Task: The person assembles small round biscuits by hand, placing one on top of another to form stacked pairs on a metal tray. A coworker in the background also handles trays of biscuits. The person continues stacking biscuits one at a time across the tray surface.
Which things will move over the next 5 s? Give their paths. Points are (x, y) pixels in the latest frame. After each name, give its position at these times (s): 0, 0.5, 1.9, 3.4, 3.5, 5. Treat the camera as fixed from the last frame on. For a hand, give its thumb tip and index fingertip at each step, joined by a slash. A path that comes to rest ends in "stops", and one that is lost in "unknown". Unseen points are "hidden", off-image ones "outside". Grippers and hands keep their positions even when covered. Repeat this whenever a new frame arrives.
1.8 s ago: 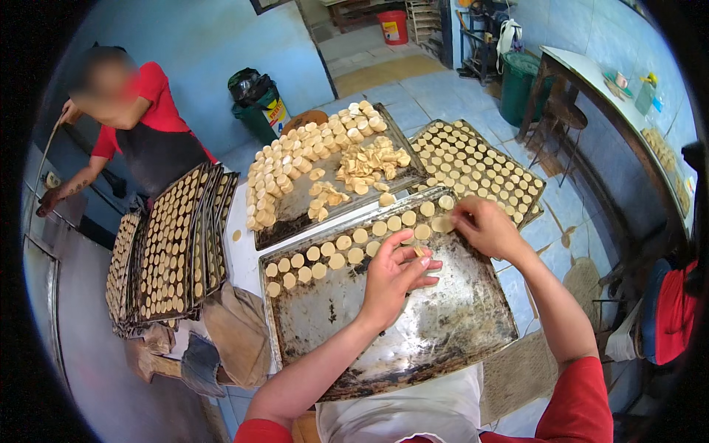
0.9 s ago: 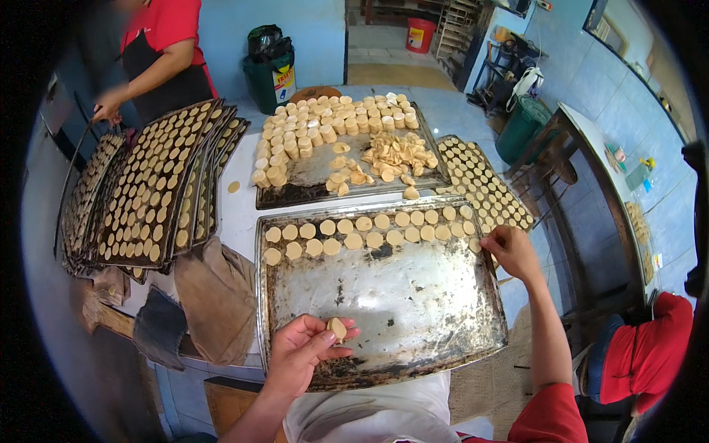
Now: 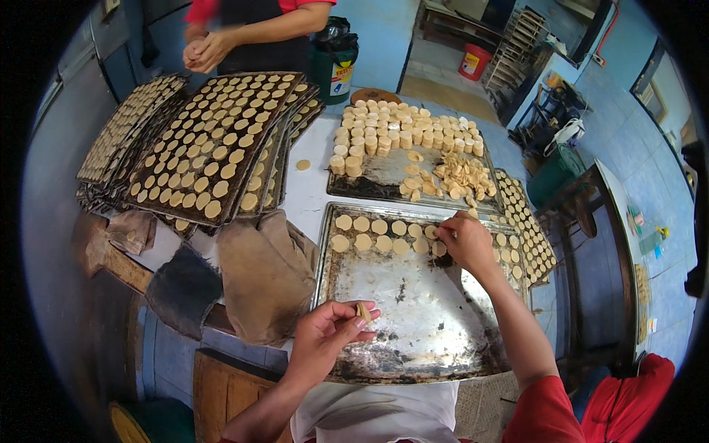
small stack of dough rounds: (363, 313) (365, 301) (350, 291) hidden hidden hidden
stack of dough rounds: hidden hidden hidden (360, 286) (360, 287) (378, 292)
left hand: (359, 319)/(362, 319) (363, 308)/(366, 307) (344, 302)/(350, 293) (359, 291)/(360, 269) (361, 292)/(362, 272) (376, 298)/(379, 288)
right hand: (440, 231)/(443, 230) (420, 228)/(422, 224) (350, 258)/(355, 257) (371, 296)/(368, 272) (374, 297)/(373, 277) (389, 286)/(390, 283)

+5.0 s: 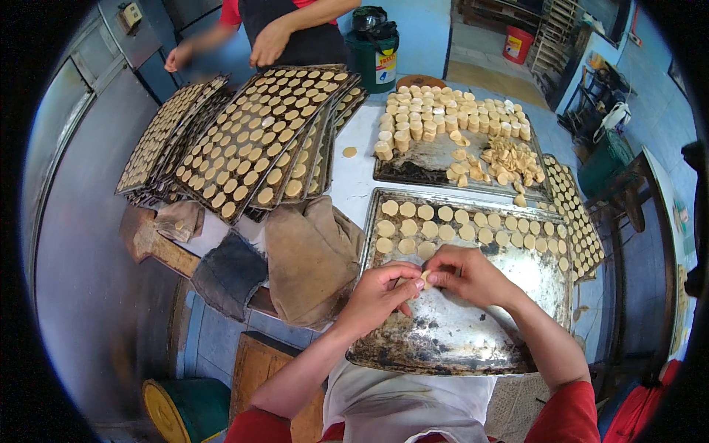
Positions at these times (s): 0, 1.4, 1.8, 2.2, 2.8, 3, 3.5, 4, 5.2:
stack of dough rounds: (421, 279) (451, 267) (468, 271) (472, 270) (497, 273) (501, 275) (510, 276) (519, 279) (423, 298)
left hand: (418, 285)/(423, 274) (457, 276)/(457, 258) (473, 280)/(473, 263) (481, 280)/(479, 263) (502, 283)/(506, 266) (506, 284)/(509, 268) (514, 285)/(516, 270) (521, 287)/(524, 272) (419, 307)/(415, 305)
right hand: (432, 273)/(434, 270) (482, 261)/(487, 260) (485, 272)/(489, 273) (511, 255)/(512, 257) (513, 281)/(515, 282) (519, 275)/(520, 276) (526, 279)/(529, 279) (551, 271)/(552, 271) (460, 281)/(458, 284)

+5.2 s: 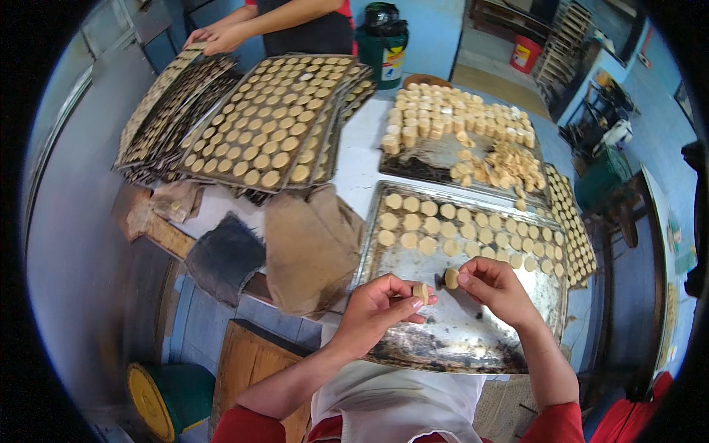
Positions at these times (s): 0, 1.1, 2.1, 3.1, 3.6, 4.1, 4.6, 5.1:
stack of dough rounds: (421, 292) (386, 280) (432, 288) hidden hidden hidden hidden hidden
stack of dough rounds: (390, 144) (390, 144) (390, 144) (390, 144) (384, 139) (467, 294) (473, 291) (494, 293)
round dough biscuit: (451, 278) (381, 254) stops
left hand: (418, 302)/(413, 299) (385, 288)/(382, 289) (427, 292)/(433, 296) (418, 206)/(409, 192) (394, 154)/(381, 137) (469, 304)/(472, 284) (474, 299)/(474, 283) (495, 302)/(495, 285)
right hand: (458, 278)/(455, 281) (413, 271)/(416, 269) (450, 285)/(454, 285) (479, 286)/(492, 291) (484, 314)/(494, 310) (477, 303)/(478, 302) (503, 281)/(506, 281) (510, 292)/(512, 293)

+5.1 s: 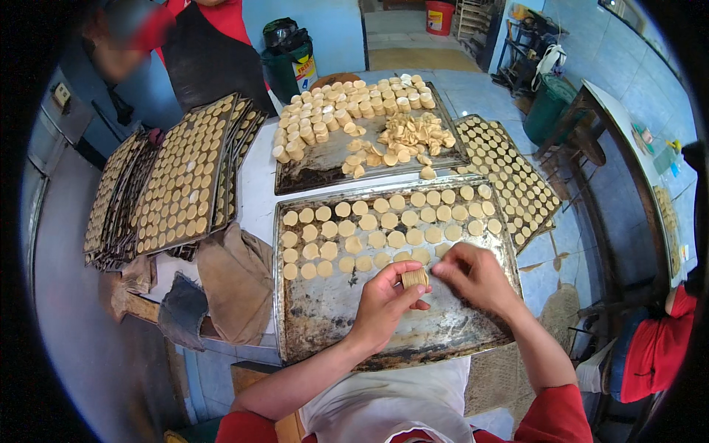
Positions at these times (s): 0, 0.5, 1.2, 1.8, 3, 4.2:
stack of dough rounds: (414, 278) (433, 276) (464, 278) (455, 292) (298, 330) (299, 314)
left hand: (423, 286)/(422, 267) (443, 284)/(442, 265) (470, 290)/(475, 271) (458, 303)/(463, 280) (298, 333)/(304, 332) (309, 323)/(304, 298)
right hand: (439, 270)/(446, 270) (451, 278)/(460, 275) (508, 239)/(515, 244) (469, 293)/(472, 290) (306, 324)/(313, 318) (314, 308)/(326, 302)

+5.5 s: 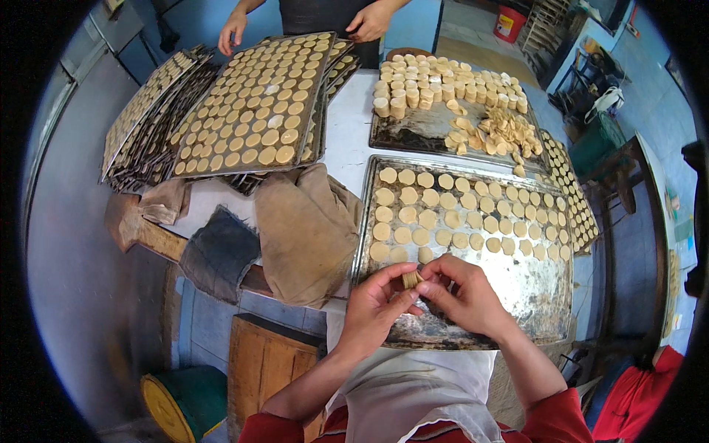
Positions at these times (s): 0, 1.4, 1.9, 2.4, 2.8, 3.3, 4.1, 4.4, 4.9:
stack of dough rounds: (411, 280) (466, 285) (473, 285) (496, 290) (505, 285) hidden hidden hidden hidden
left hand: (416, 293)/(416, 267) (462, 295)/(460, 293) (471, 296)/(471, 295) (495, 298)/(495, 299) (503, 294)/(504, 297) (527, 306)/(532, 301) (473, 321)/(481, 305) (469, 325)/(478, 302) (476, 328)/(483, 311)
right hand: (424, 283)/(428, 280) (483, 287)/(484, 285) (489, 288)/(491, 286) (519, 268)/(523, 272) (518, 288)/(520, 288) (544, 277)/(549, 281) (534, 279)/(543, 281) (508, 282)/(515, 274) (486, 264)/(490, 259)

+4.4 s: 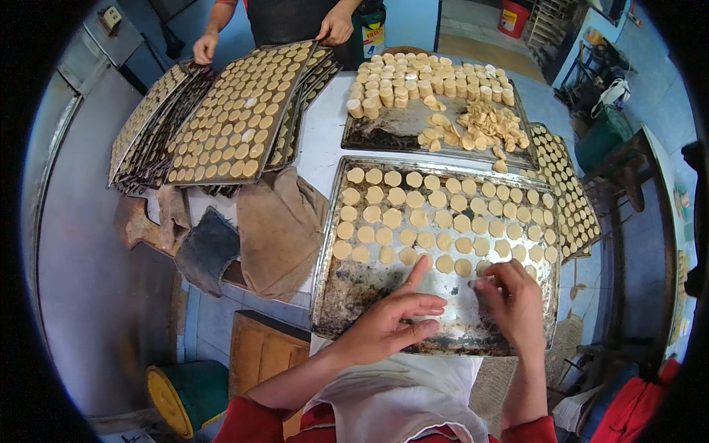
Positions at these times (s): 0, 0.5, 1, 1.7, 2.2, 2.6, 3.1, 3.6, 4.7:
stack of dough rounds: (370, 109) (370, 109) (377, 108) (330, 298) (306, 299) (321, 300) (349, 302) (370, 305) (435, 309)
left hand: (431, 328)/(445, 304) (437, 332)/(449, 314) (394, 344)/(407, 314) (342, 310)/(345, 283) (326, 309)/(325, 284) (339, 310)/(340, 284) (363, 314)/(364, 285) (380, 317)/(384, 289) (434, 323)/(441, 297)
right hand: (480, 285)/(489, 277) (455, 265)/(461, 260) (376, 123)/(377, 103) (352, 311)/(346, 291) (351, 283)/(357, 279) (370, 280)/(378, 276) (373, 308)/(386, 300) (399, 301)/(408, 297) (457, 309)/(463, 306)

